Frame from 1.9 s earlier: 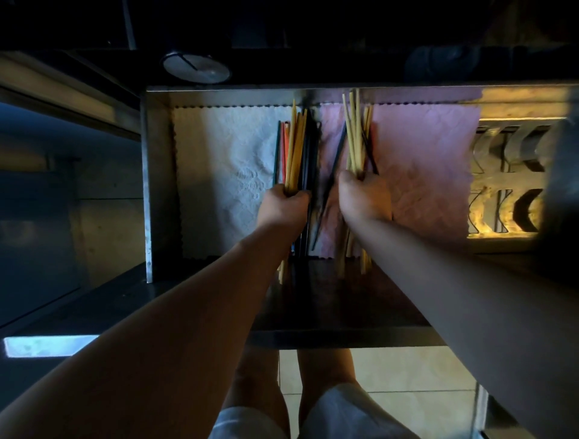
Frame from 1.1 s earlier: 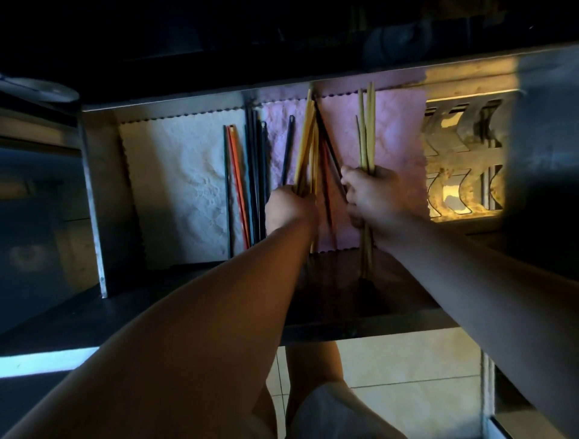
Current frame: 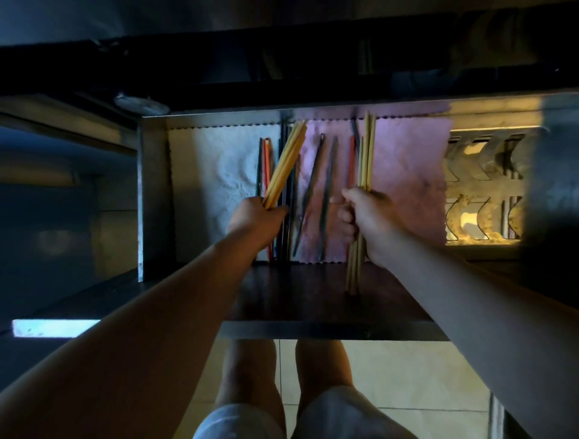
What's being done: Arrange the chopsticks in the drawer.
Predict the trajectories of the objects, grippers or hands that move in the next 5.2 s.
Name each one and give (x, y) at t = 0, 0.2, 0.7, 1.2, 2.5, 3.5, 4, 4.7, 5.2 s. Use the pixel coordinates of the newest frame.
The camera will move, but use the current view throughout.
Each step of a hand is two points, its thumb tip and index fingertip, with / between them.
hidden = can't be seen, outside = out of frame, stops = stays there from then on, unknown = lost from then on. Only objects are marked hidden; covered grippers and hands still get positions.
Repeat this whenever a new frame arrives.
bunch of bamboo chopsticks: (271, 199) (257, 198) (263, 189) (285, 185) (200, 196) (192, 187) (191, 187) stops
bunch of bamboo chopsticks: (362, 201) (360, 205) (360, 203) (360, 202) (229, 194) (208, 190) (211, 190) stops
orange chopstick: (269, 197) (272, 197) (280, 198) (312, 196) (316, 186) stops
left hand: (283, 204)/(273, 219) (267, 198)/(262, 211) (279, 192)/(272, 210) (304, 188)/(301, 203) (199, 209)/(198, 198) (206, 236)/(193, 187) (208, 238)/(203, 184) (204, 231)/(206, 181) (192, 237)/(196, 194)
right hand: (342, 189)/(331, 202) (342, 195)/(329, 204) (342, 194)/(329, 203) (339, 190)/(328, 202) (215, 199)/(224, 192) (218, 194)/(223, 177) (225, 193)/(226, 177) (227, 192)/(225, 178) (206, 186)/(211, 179)

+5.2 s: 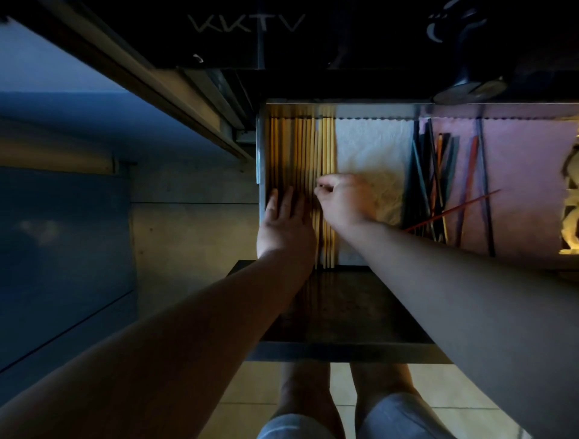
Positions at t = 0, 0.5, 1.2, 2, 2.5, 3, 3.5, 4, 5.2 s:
short bamboo chopstick: hidden (317, 192) (315, 191) (329, 190) (373, 202) (359, 206) (346, 202) (341, 200) (338, 194)
left hand: (305, 240)/(309, 193) (300, 237)/(307, 194) (299, 235)/(307, 193) (303, 235)/(310, 191) (343, 245)/(361, 209) (333, 248)/(348, 218) (324, 247)/(348, 217) (325, 236)/(328, 189) (417, 208)/(410, 211)
right hand: (317, 184)/(318, 176) (310, 181)/(320, 180) (310, 181)/(326, 176) (328, 172)/(329, 175) (368, 185)/(367, 198) (356, 187)/(353, 190) (344, 196)/(344, 193) (344, 196)/(337, 194) (470, 200)/(457, 191)

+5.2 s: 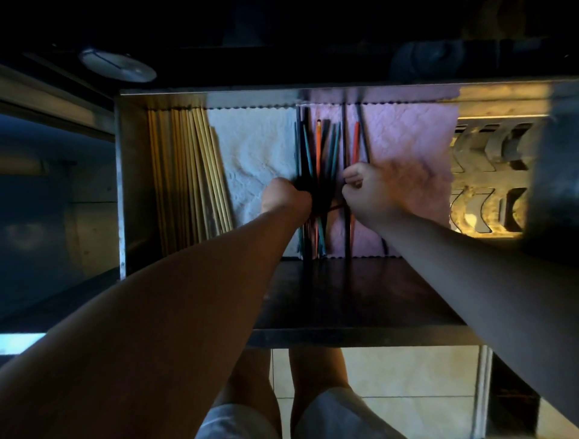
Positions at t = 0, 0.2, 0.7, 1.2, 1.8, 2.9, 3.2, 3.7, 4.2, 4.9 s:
pair of black chopsticks: (300, 181) (285, 181) (283, 177) (260, 173) (272, 178) (355, 181) (339, 179) (314, 193) (315, 236) (327, 183)
pair of black chopsticks: hidden hidden hidden hidden hidden (417, 175) (388, 174) (380, 174) (375, 181) (434, 170)
red chopstick: (337, 207) (337, 207) (337, 207) (337, 207) (337, 207) (337, 207) (337, 207) (337, 207) (300, 262) (319, 198)
left hand: (301, 196)/(298, 200) (290, 191)/(295, 199) (290, 186)/(295, 192) (264, 183)/(274, 194) (278, 184)/(287, 188) (358, 183)/(344, 190) (349, 177)/(339, 189) (315, 219)/(309, 222) (314, 258)/(310, 250) (330, 189)/(327, 198)
right hand: (348, 187)/(339, 178) (347, 182)/(338, 174) (327, 175)/(319, 168) (300, 159)/(311, 155) (326, 153)/(327, 154) (406, 142)/(404, 156) (374, 170)/(377, 174) (371, 165)/(381, 168) (365, 168)/(371, 176) (410, 151)/(421, 173)

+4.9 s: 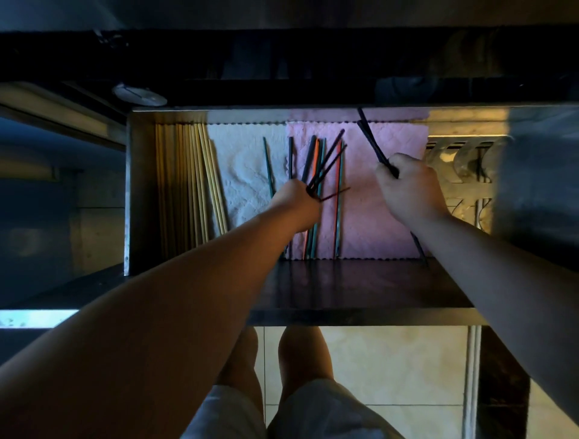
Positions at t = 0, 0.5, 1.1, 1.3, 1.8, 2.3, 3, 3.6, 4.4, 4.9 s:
pair of black chopsticks: (309, 190) (321, 183) (239, 206) (226, 200) (224, 193) (228, 190) (224, 188) stops
pair of black chopsticks: (397, 179) (412, 188) (314, 197) (283, 194) (257, 187) (240, 189) (232, 189) stops
red chopstick: (306, 205) (341, 207) (354, 208) stops
left hand: (313, 196)/(310, 204) (327, 180)/(328, 186) (235, 206)/(249, 203) (220, 207)/(236, 200) (228, 204)/(224, 206) (225, 212)/(222, 215) (219, 224)/(229, 180) (253, 216)/(263, 183) (293, 209)/(292, 197) (297, 200)/(288, 191)
right hand: (379, 163)/(389, 183) (388, 169)/(396, 192) (289, 178)/(285, 191) (261, 188)/(259, 192) (242, 188)/(250, 179) (244, 187)/(244, 183) (240, 193)/(237, 187) (296, 190)/(290, 184) (347, 196)/(341, 193) (353, 197)/(344, 196)

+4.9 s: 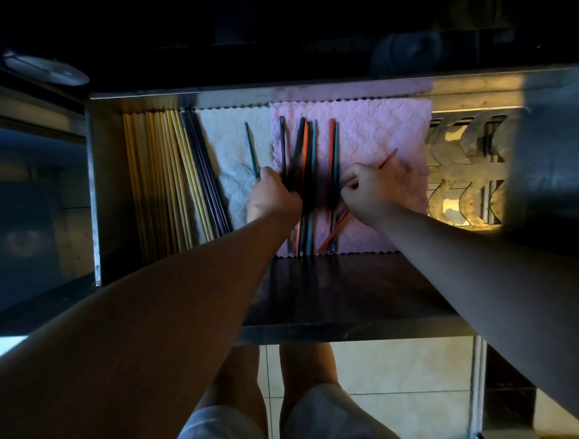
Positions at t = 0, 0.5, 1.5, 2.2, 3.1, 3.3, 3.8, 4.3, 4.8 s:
bunch of dark green chopsticks: (288, 181) (272, 181) (294, 175) (306, 173) (257, 188) (255, 189) (273, 183) (290, 187) (292, 186)
pair of teal chopsticks: hidden hidden hidden hidden (316, 185) (318, 184) (344, 160) (350, 173) (358, 160)
red chopstick: (357, 201) (351, 197) (361, 186) stops
left hand: (287, 192)/(276, 182) (271, 185)/(270, 181) (297, 176)/(300, 181) (317, 184)/(307, 187) (259, 178)/(261, 181) (266, 181)/(265, 182) (278, 175)/(282, 183) (306, 193)/(302, 190) (299, 183)/(305, 186)
right hand: (348, 185)/(339, 185) (346, 184)/(336, 179) (344, 175)/(338, 175) (340, 181)/(331, 180) (316, 175)/(327, 153) (317, 177)/(327, 166) (341, 149)/(352, 143) (326, 173)/(339, 176) (361, 149)/(367, 145)

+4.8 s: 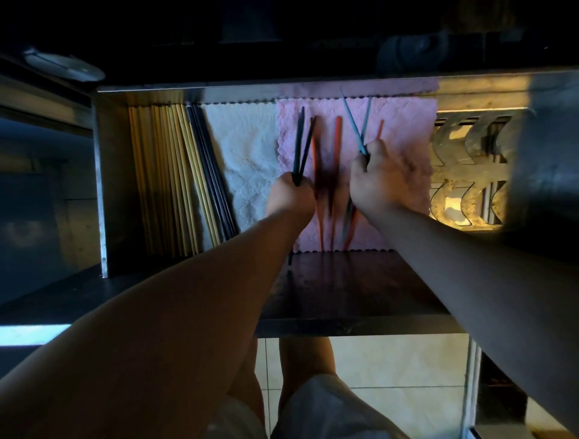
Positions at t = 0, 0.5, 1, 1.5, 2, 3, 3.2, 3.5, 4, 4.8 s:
bunch of dark green chopsticks: (297, 183) (234, 187) (235, 184) (231, 183) (228, 184) (229, 185) (230, 184) stops
pair of teal chopsticks: (364, 158) (295, 177) (269, 176) (253, 180) (249, 177) (248, 178) (246, 179) (243, 179) (240, 174) (240, 174)
left hand: (303, 180)/(309, 183) (231, 190)/(238, 187) (244, 202)/(230, 193) (221, 215)/(233, 166) (223, 219)/(233, 167) (222, 216)/(232, 166) (225, 211)/(238, 162) (219, 217)/(231, 170) (258, 214)/(273, 176) (329, 184)/(327, 169)
right hand: (367, 148)/(372, 144) (276, 169)/(281, 179) (260, 187)/(254, 178) (250, 184)/(244, 175) (255, 184)/(251, 172) (257, 178)/(252, 173) (253, 180)/(247, 183) (253, 189)/(246, 188) (310, 184)/(302, 178) (357, 182)/(373, 196)

